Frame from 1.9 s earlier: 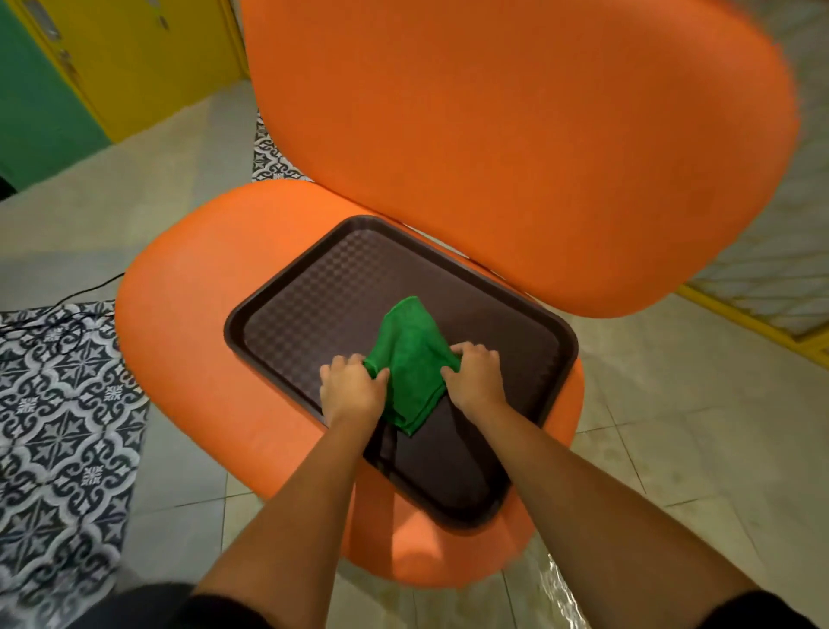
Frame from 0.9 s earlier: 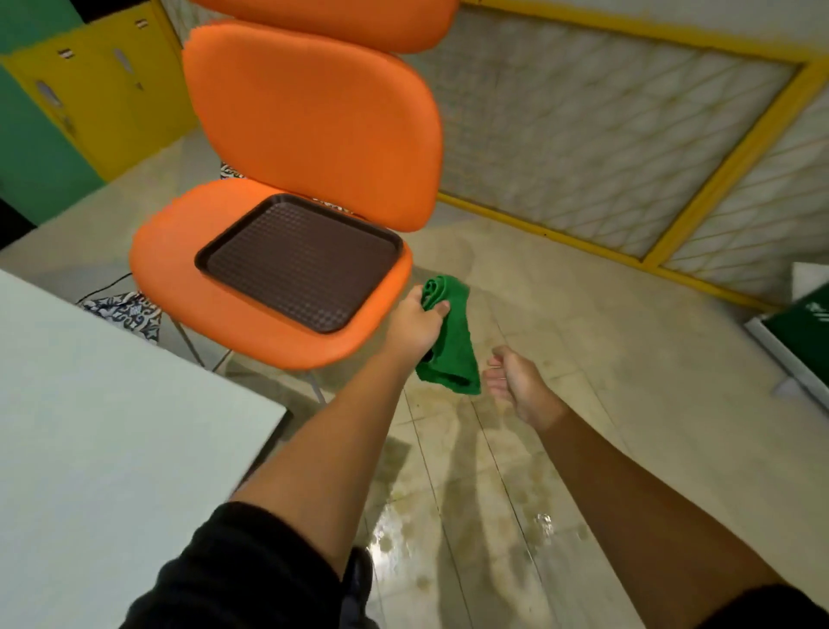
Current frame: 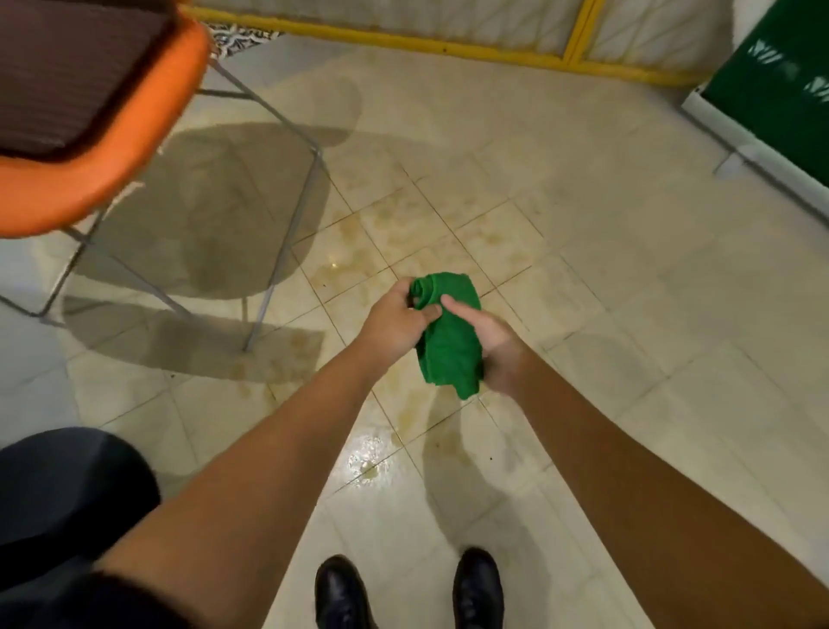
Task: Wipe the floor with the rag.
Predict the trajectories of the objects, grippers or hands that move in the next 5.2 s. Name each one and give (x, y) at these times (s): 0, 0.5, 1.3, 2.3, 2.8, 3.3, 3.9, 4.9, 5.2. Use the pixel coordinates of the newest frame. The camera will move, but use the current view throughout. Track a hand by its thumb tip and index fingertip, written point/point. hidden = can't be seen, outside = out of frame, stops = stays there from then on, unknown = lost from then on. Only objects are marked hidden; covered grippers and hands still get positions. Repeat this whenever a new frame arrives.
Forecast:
green rag: (449, 337) (457, 352) (465, 423) (456, 446) (432, 453) (425, 457) (426, 458) (403, 436) (397, 474)
left hand: (440, 305)/(433, 288) (406, 323)/(408, 314) (392, 390)/(397, 383) (366, 405)/(372, 403) (353, 412)/(359, 410) (355, 413)/(360, 412) (349, 413)/(354, 411) (326, 426)/(332, 423) (310, 449)/(314, 447)
right hand: (441, 298)/(431, 309) (452, 339)/(457, 337) (469, 437)/(474, 408) (450, 458)/(460, 437) (434, 468)/(438, 444) (430, 478)/(428, 454) (431, 480)/(428, 453) (399, 463)/(402, 444) (393, 508)/(395, 476)

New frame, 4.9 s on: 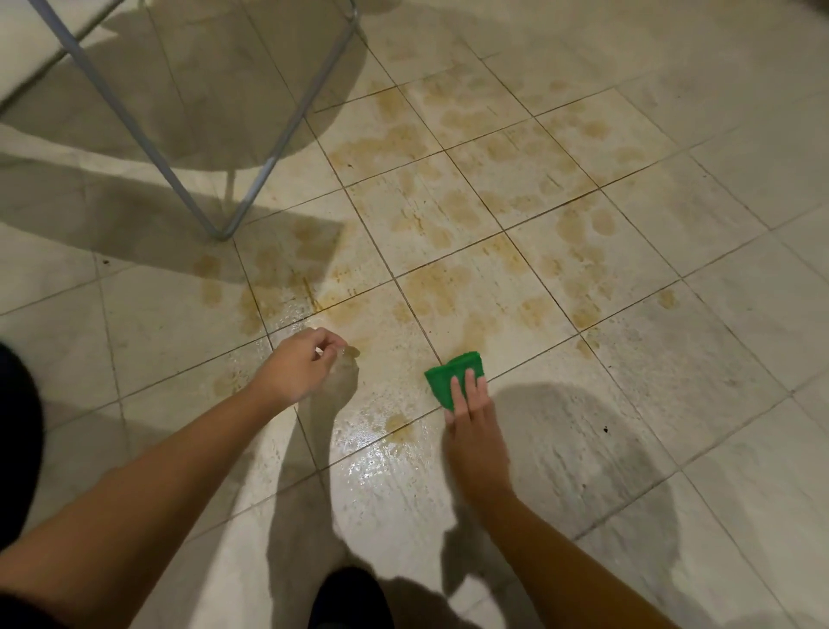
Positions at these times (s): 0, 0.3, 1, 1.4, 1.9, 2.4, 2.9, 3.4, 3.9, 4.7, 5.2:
green rag: (457, 383) (447, 439) (382, 423) (413, 380) (387, 353) (322, 353) (298, 381) (320, 383) (338, 353) (234, 392) (253, 384)
left hand: (337, 341)/(345, 342) (306, 374)/(312, 376) (305, 358)/(314, 357) (280, 360)/(292, 360) (229, 381)/(242, 377) (214, 384)/(231, 380) (220, 365)/(235, 363) (193, 367)/(210, 365) (157, 357)/(168, 348) (92, 391)/(105, 378) (94, 376)/(109, 364)
right hand: (449, 423)/(454, 396) (438, 495)/(444, 441) (413, 466)/(372, 428) (427, 423)/(405, 372) (413, 392)/(389, 353) (363, 372)/(315, 342) (340, 402)/(293, 381) (312, 418)/(305, 385) (349, 407)/(320, 352) (265, 452)/(214, 414) (280, 448)/(241, 409)

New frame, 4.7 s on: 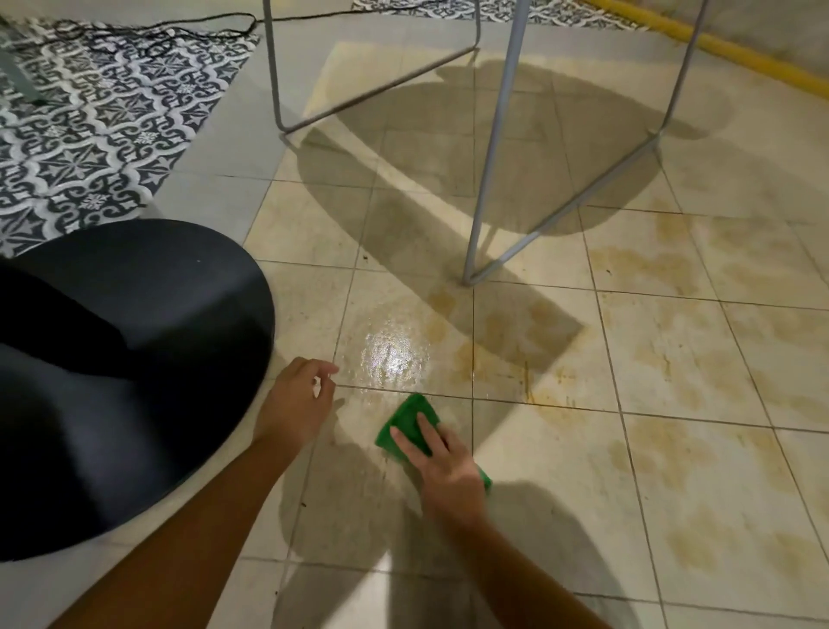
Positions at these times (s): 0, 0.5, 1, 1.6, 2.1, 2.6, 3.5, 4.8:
green rag: (417, 434) (435, 435) (443, 405) (453, 369) (452, 327) (404, 314) (463, 312) (513, 385)
left hand: (326, 374)/(336, 365) (333, 361)/(344, 354) (330, 354)/(340, 348) (332, 337)/(343, 333) (325, 320)/(334, 316) (329, 318)/(337, 312) (341, 307)/(350, 303) (383, 329)/(393, 328)
right hand: (417, 513)/(393, 446) (431, 517)/(414, 455) (444, 451)/(429, 403) (459, 406)/(448, 351) (458, 350)/(445, 306) (415, 337)/(394, 296) (473, 335)/(461, 291) (508, 404)/(495, 369)

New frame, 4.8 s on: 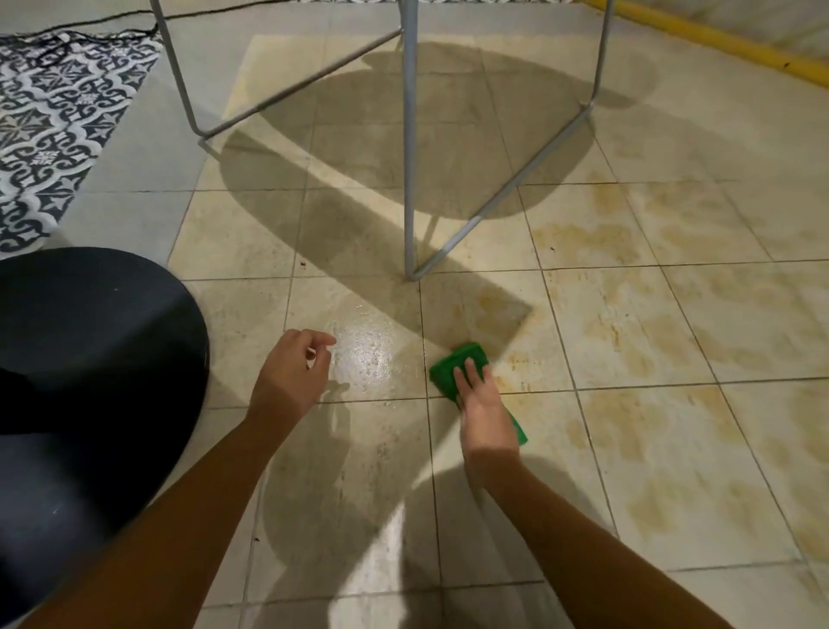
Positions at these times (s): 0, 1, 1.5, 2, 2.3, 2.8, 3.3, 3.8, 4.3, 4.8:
green rag: (466, 379) (447, 400) (441, 393) (444, 397) (427, 349) (434, 353) (454, 344) (491, 341) (543, 394) (559, 433)
left hand: (321, 340)/(333, 337) (404, 370)/(404, 352) (463, 391)/(432, 353) (462, 412)/(436, 378) (442, 367)/(428, 334) (434, 382)/(432, 335) (443, 367)/(457, 324) (481, 364)/(485, 338) (536, 418)/(564, 376) (574, 460)/(572, 435)
right hand: (463, 399)/(446, 364) (479, 362)/(478, 366) (556, 330)/(543, 330) (571, 359)/(549, 353) (619, 358)/(599, 351) (642, 352)/(620, 346) (650, 352)/(631, 344) (640, 352)/(619, 346) (665, 353)/(643, 346) (687, 357)/(663, 349)

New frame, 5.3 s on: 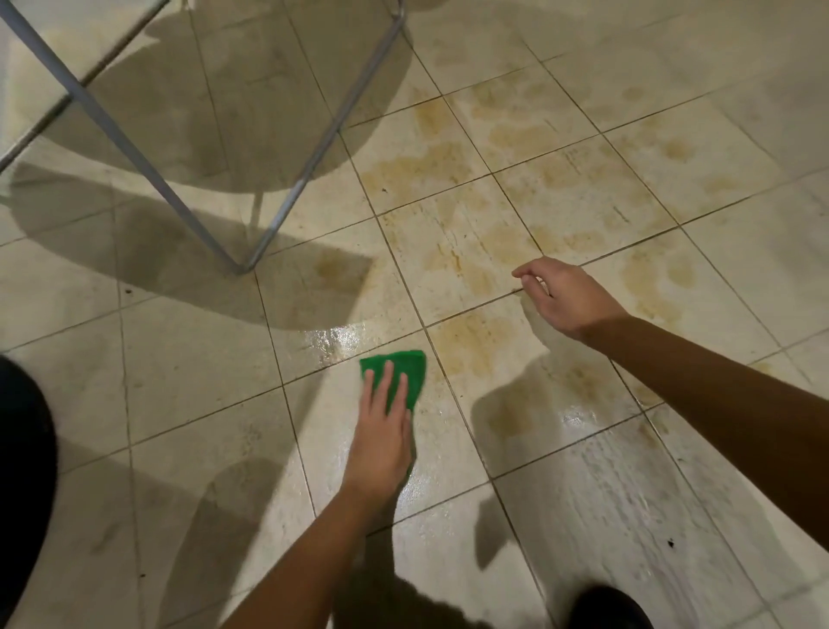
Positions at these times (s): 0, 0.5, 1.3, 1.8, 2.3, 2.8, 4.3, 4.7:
green rag: (391, 383) (392, 355) (435, 393) (452, 352) (519, 373) (586, 442) (675, 389) (675, 386)
left hand: (409, 406)/(403, 368) (396, 377)/(398, 334) (432, 436)/(448, 383) (438, 381)/(464, 335) (490, 405)/(539, 362) (558, 471)/(609, 429) (666, 406)/(685, 383) (695, 401)/(683, 382)
right hand: (526, 275)/(514, 271) (565, 282)/(553, 277) (630, 310)/(621, 304) (660, 312)/(649, 306) (779, 346)/(760, 335) (757, 336)/(739, 328) outside/(823, 320) outside

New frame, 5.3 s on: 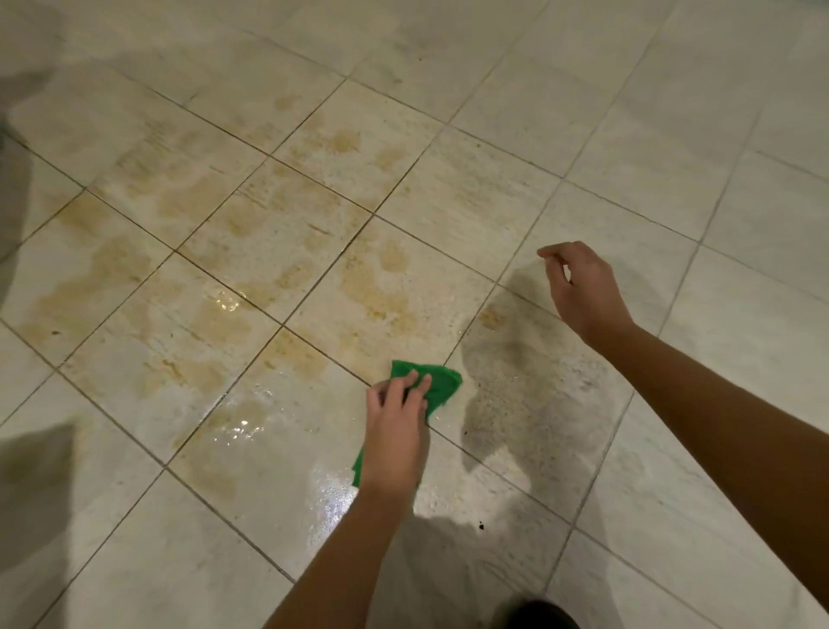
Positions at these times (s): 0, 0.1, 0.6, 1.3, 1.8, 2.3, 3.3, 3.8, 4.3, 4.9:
green rag: (416, 396) (434, 399) (447, 377) (487, 345) (411, 373) (335, 382) (344, 378) (232, 421) (214, 430) (209, 445)
left hand: (416, 393)/(417, 361) (442, 399)/(449, 365) (452, 378)/(460, 346) (488, 344)/(511, 307) (426, 372)/(427, 326) (337, 384)/(336, 337) (340, 379)/(348, 338) (236, 405)/(260, 374) (199, 488)/(218, 426) (205, 476)/(216, 416)
right hand: (552, 255)/(538, 250) (554, 255)/(540, 250) (571, 250)/(556, 243) (548, 243)/(537, 238) (528, 263)/(518, 258) (484, 273)/(475, 267) (395, 255)/(388, 250) (342, 294)/(343, 275) (299, 338)/(303, 311) (298, 361)/(302, 334)

